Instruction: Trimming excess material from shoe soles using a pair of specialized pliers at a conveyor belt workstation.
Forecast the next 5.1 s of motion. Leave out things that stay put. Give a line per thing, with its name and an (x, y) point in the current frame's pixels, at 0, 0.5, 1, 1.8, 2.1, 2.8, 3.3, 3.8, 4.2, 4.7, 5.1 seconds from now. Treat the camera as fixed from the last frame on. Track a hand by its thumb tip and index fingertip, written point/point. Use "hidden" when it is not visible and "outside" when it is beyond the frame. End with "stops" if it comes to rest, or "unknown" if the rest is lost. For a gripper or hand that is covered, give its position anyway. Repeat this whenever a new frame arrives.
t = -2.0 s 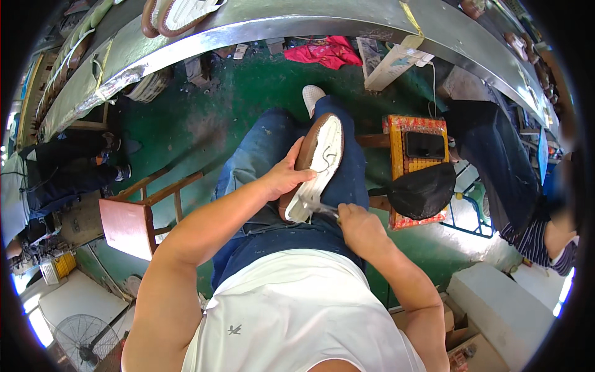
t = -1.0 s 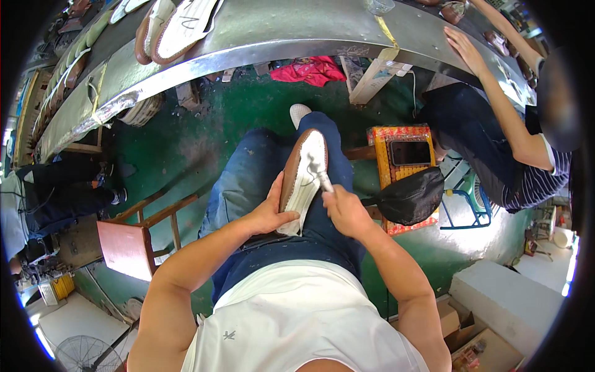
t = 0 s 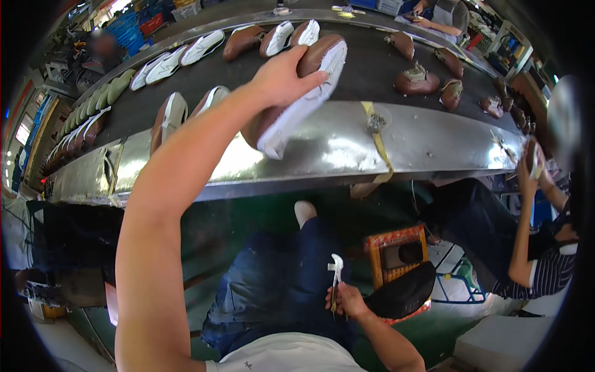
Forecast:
metal lasting pliers: (336, 279) (340, 273) (334, 276) (300, 311) (296, 310) (289, 291) (282, 284) (320, 287) (329, 307) (311, 310) (311, 300)
brown shoe with white sole: (296, 98) (297, 64) (286, 184) stops
brown shoe with white sole: (210, 100) (210, 100) (203, 151) (255, 326) (251, 330) (251, 319) (245, 317) (282, 303) (298, 295) stops
left hand: (322, 81)/(308, 59) (270, 78)/(276, 73) (242, 108)/(235, 95) (264, 285)/(261, 257) (261, 287)/(259, 260) (258, 275)/(256, 257) (251, 284)/(250, 256) (275, 310)/(275, 280) (291, 316)/(283, 281) (272, 286)/(289, 282) (273, 286)/(288, 281)
right hand: (341, 282)/(329, 292) (346, 276)/(331, 287) (339, 281)/(326, 292) (302, 333)/(299, 324) (295, 320)/(291, 320) (301, 307)/(304, 299) (283, 302)/(294, 292) (312, 306)/(313, 298) (337, 321)/(338, 308) (321, 323)/(324, 315) (328, 311)/(328, 302)

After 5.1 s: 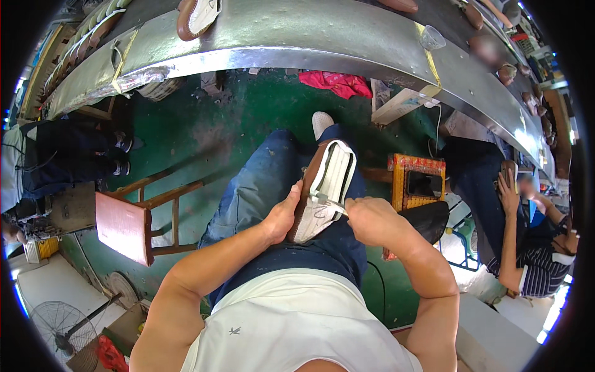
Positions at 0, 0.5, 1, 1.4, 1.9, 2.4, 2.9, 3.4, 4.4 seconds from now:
metal lasting pliers: (335, 206) (338, 191) (353, 192) (363, 177) (342, 179) (373, 202) (367, 210) (343, 209) (341, 205)
brown shoe with white sole: (323, 191) (325, 184) (328, 185) (324, 185) (323, 187) (331, 175) (319, 199) (325, 199) (322, 195)
left hand: (295, 183)/(308, 182) (300, 181)/(302, 175) (318, 196)/(323, 172) (322, 197)/(327, 171) (315, 204)/(310, 175) (301, 210)/(311, 163) (332, 181)/(328, 157) (312, 200)/(314, 196) (320, 193)/(312, 166)
right hand: (352, 222)/(353, 211) (347, 210)/(351, 198) (356, 209)/(361, 208) (361, 196)/(365, 198) (348, 195)/(354, 200) (375, 212)/(362, 218) (361, 231)/(361, 222) (354, 231)/(360, 224) (343, 225)/(346, 218)

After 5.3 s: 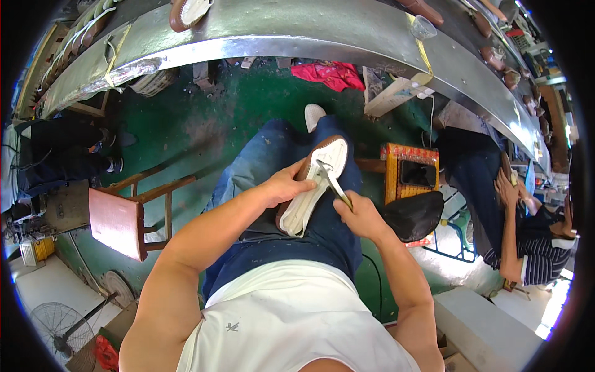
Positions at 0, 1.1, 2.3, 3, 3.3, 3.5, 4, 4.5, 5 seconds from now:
metal lasting pliers: (336, 186) (332, 208) (351, 187) (355, 203) (366, 201) (358, 174) (350, 172) (353, 188) (349, 170)
brown shoe with white sole: (312, 186) (317, 187) (319, 187) (323, 189) (319, 188) (322, 190) (313, 189) (305, 154) outside
left hand: (316, 184)/(312, 159) (305, 201)/(302, 171) (329, 169)/(322, 162) (340, 171)/(332, 160) (339, 168)/(330, 165) (340, 171)/(330, 166) (323, 199)/(324, 166) (309, 139)/(312, 129) outside
right hand: (339, 205)/(344, 208) (336, 227)/(341, 220) (354, 204)/(357, 191) (351, 216)/(350, 216) (365, 217)/(358, 221) (358, 188)/(356, 195) (351, 190)/(354, 193) (357, 194)/(345, 204) (358, 176)/(344, 189)

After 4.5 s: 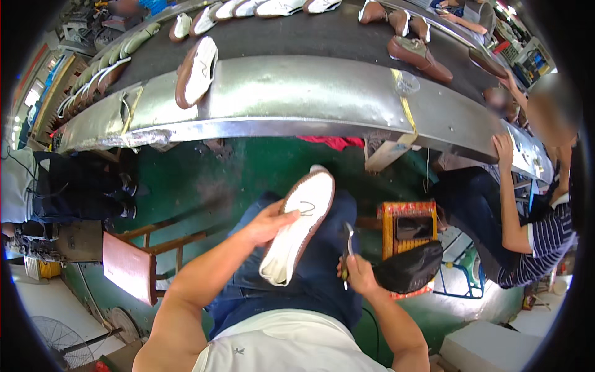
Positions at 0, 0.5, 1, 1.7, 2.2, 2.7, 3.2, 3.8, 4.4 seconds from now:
metal lasting pliers: (348, 248) (344, 231) (350, 217) (344, 235) (321, 257) (319, 251) (315, 232) (313, 242) (321, 223)
brown shoe with white sole: (297, 225) (313, 12) (312, 32) stops
brown shoe with white sole: (196, 73) (196, 73) (196, 73) (274, 217) (288, 249) (293, 248) (290, 245) (292, 246) (286, 241)
left hand: (300, 211)/(305, 199) (328, 35)/(325, 14) (246, 27)/(239, 15) (265, 196)/(266, 156) (287, 228)/(288, 199) (286, 221)/(291, 197) (284, 216)/(286, 195) (284, 216)/(286, 197) (273, 237)/(274, 213)
right hand: (351, 255)/(341, 263) (352, 237)/(340, 250) (358, 224)/(346, 236) (343, 246)/(338, 251) (315, 279)/(312, 273) (317, 264)/(309, 265) (314, 248)/(318, 242) (321, 263)/(324, 256) (304, 249)/(320, 239)

